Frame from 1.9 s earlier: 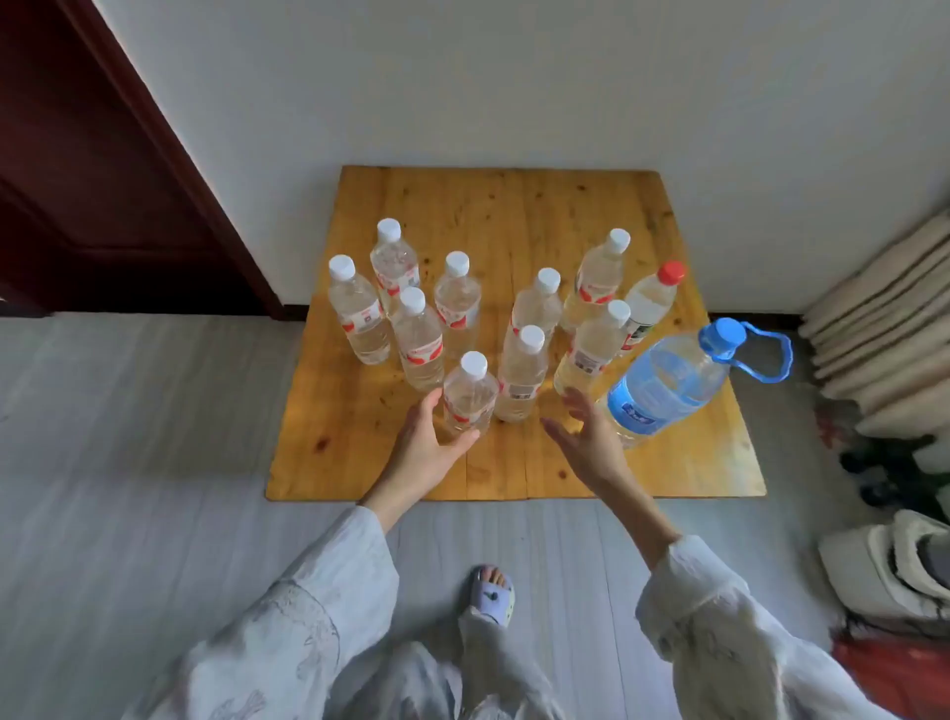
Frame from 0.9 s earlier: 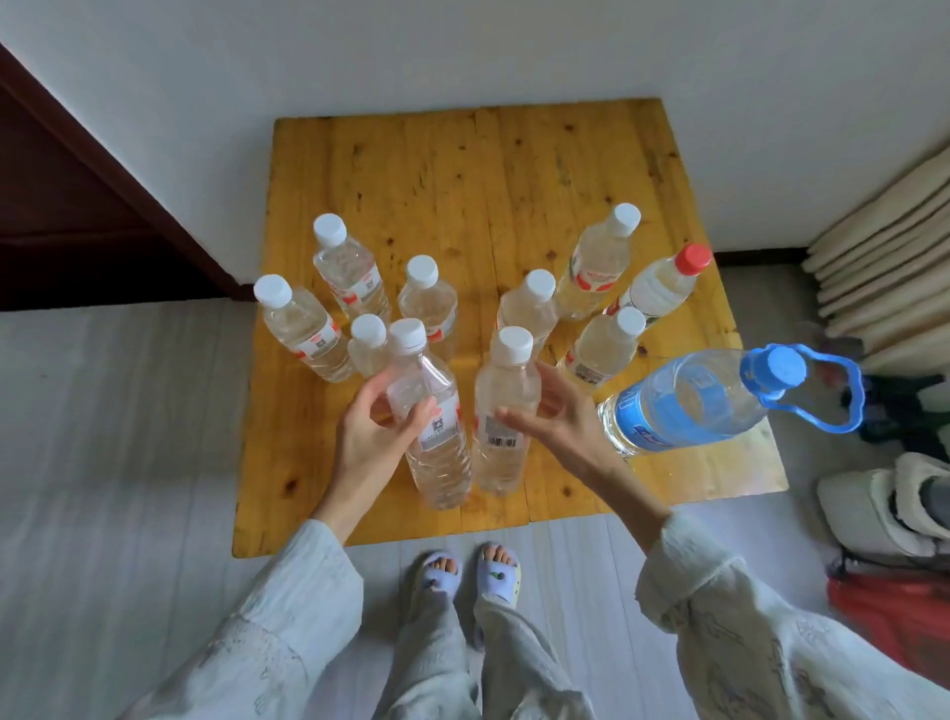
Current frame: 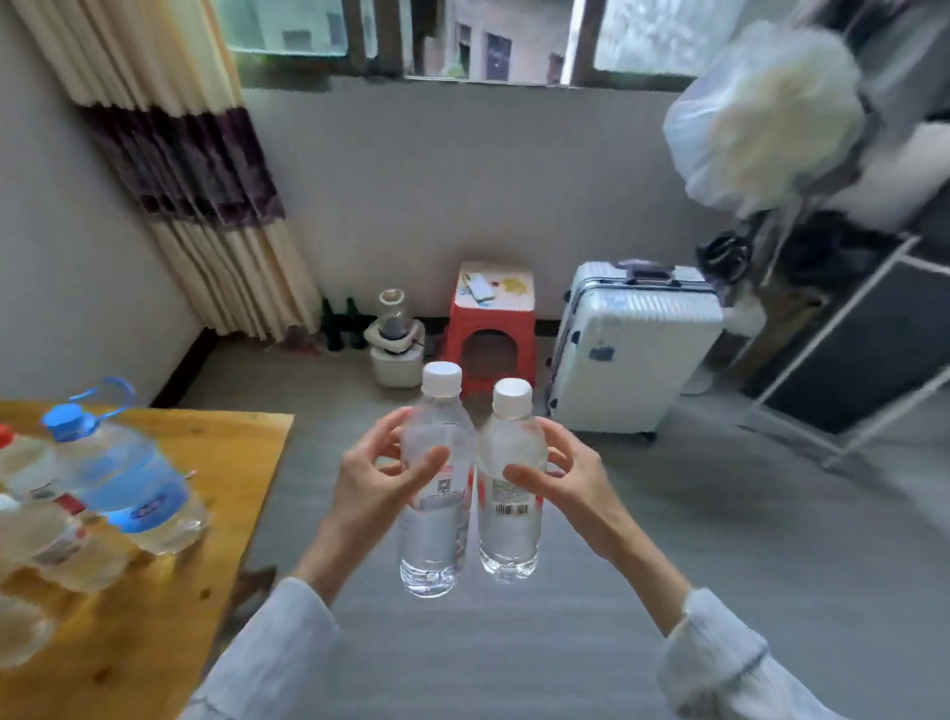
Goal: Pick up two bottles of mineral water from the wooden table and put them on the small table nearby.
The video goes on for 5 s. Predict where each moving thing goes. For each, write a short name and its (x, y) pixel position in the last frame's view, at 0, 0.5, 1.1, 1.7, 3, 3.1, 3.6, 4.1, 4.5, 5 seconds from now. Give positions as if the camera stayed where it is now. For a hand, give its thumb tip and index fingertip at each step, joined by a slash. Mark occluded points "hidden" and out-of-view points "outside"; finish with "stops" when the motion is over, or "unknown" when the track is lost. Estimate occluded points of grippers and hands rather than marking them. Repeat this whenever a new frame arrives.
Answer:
small white-capped water bottle: (436, 482) outside outside outside outside outside outside outside outside outside
small white-capped water bottle: (511, 481) outside outside outside outside outside outside outside outside outside
left hand: (450, 456)/(420, 408) outside outside outside outside outside outside outside outside outside
right hand: (507, 476)/(512, 421) outside outside outside outside outside outside outside outside outside

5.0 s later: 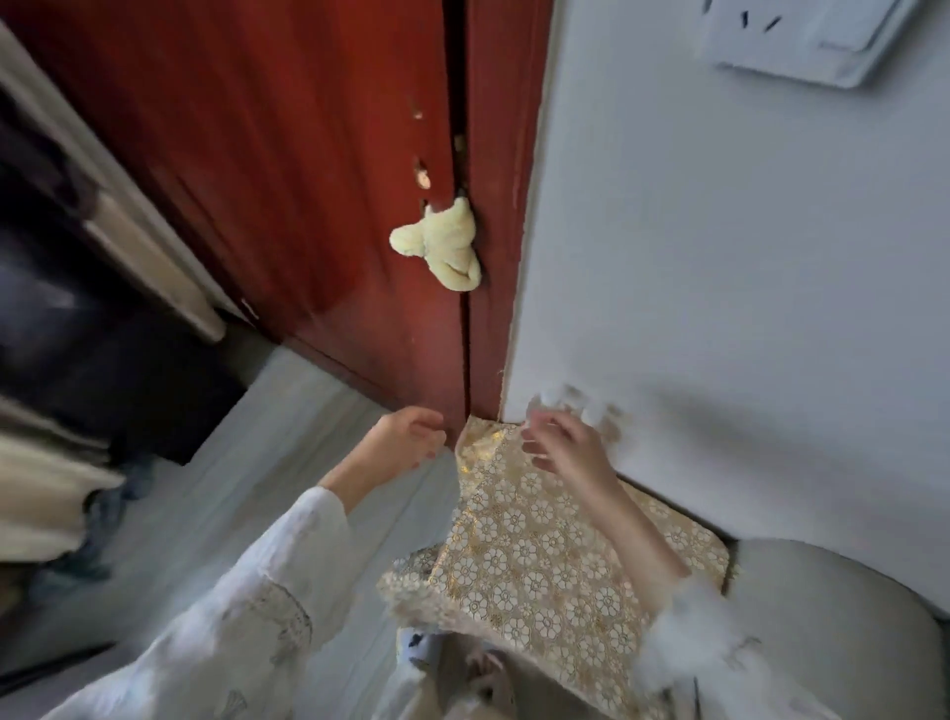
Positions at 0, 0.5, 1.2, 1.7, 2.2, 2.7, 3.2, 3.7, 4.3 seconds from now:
left hand: (438, 433)/(440, 416) outside unknown
right hand: (527, 421)/(522, 416) outside unknown

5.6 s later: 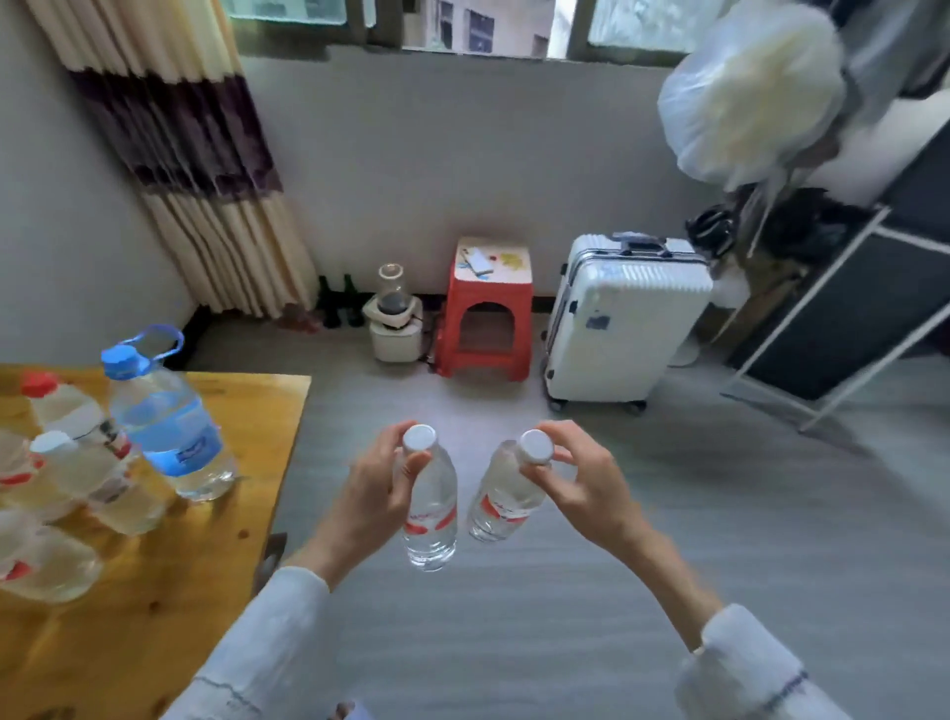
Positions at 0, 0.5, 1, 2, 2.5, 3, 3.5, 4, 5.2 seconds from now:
small white-capped water bottle: (429, 500) (881, 530) outside outside outside outside outside outside outside
small white-capped water bottle: (509, 487) outside outside outside outside outside outside outside outside
left hand: (427, 443)/(421, 426) (913, 458)/(913, 449) outside outside outside outside outside outside outside
right hand: (519, 463)/(522, 439) outside outside outside outside outside outside outside outside

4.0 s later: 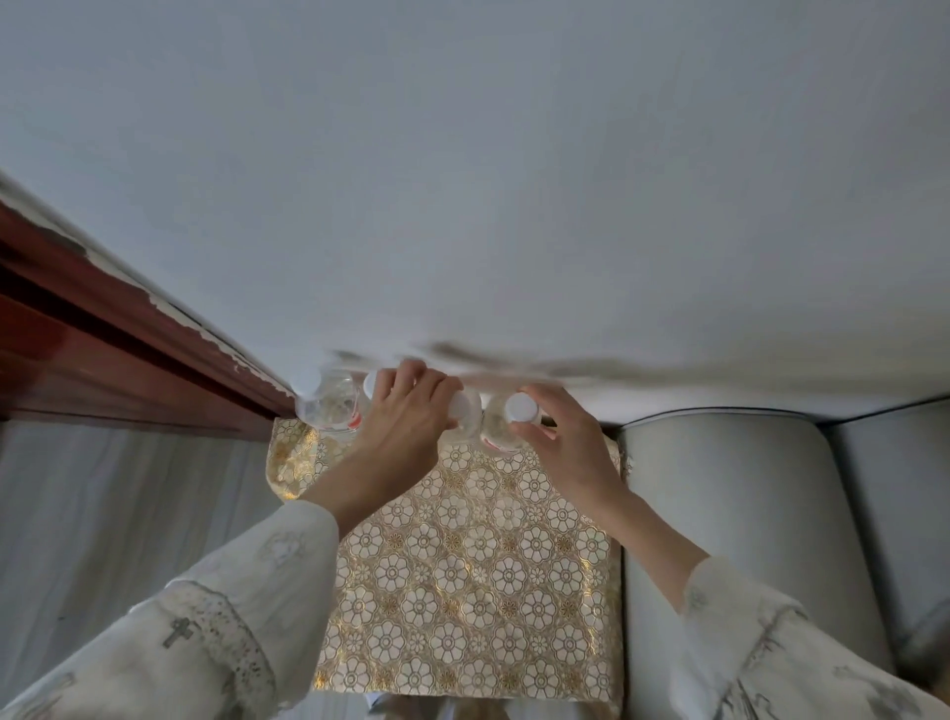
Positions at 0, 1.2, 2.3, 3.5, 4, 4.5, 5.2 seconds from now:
left hand: (447, 413)/(453, 382) (255, 538)/(261, 466) unknown
right hand: (512, 421)/(513, 387) (384, 497)/(418, 426) unknown

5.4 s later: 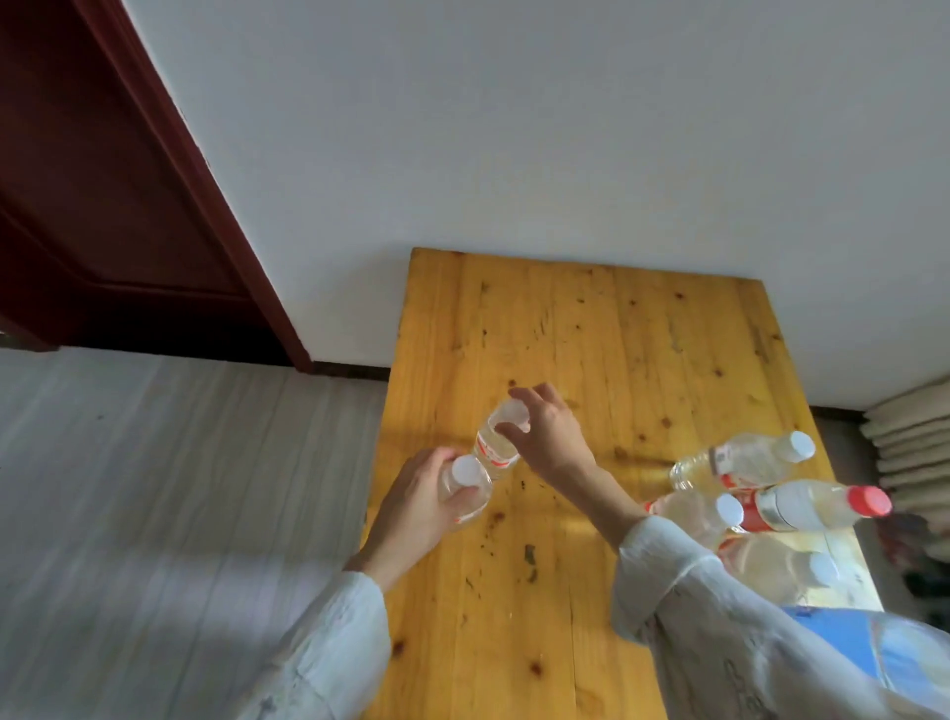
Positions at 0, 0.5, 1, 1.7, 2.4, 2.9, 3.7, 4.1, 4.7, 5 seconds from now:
small white-capped water bottle: (465, 485) (465, 495) outside hidden hidden hidden hidden hidden hidden hidden
small white-capped water bottle: (502, 435) (532, 474) outside hidden hidden hidden hidden hidden hidden hidden
left hand: (485, 486)/(469, 456) (478, 467)/(475, 440) outside unknown
right hand: (500, 424)/(512, 385) (548, 462)/(561, 427) outside unknown

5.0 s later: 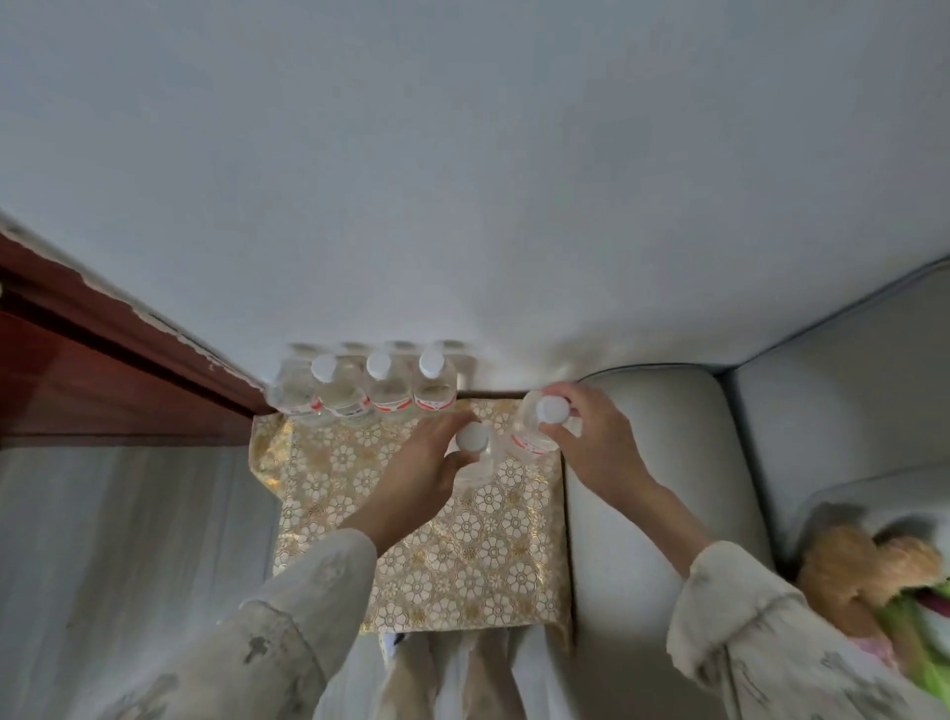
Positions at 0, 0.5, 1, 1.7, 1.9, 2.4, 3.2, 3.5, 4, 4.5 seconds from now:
small white-capped water bottle: (473, 453) (490, 382) (486, 377) (447, 436) (447, 436) hidden hidden hidden hidden hidden
small white-capped water bottle: (537, 425) (532, 386) (524, 383) (485, 466) (485, 466) hidden hidden hidden hidden hidden
left hand: (471, 445)/(473, 413) (479, 384)/(487, 353) (486, 377)/(476, 333) outside unknown
right hand: (541, 424)/(544, 395) (540, 389)/(533, 363) (532, 381)/(518, 352) outside outside unknown

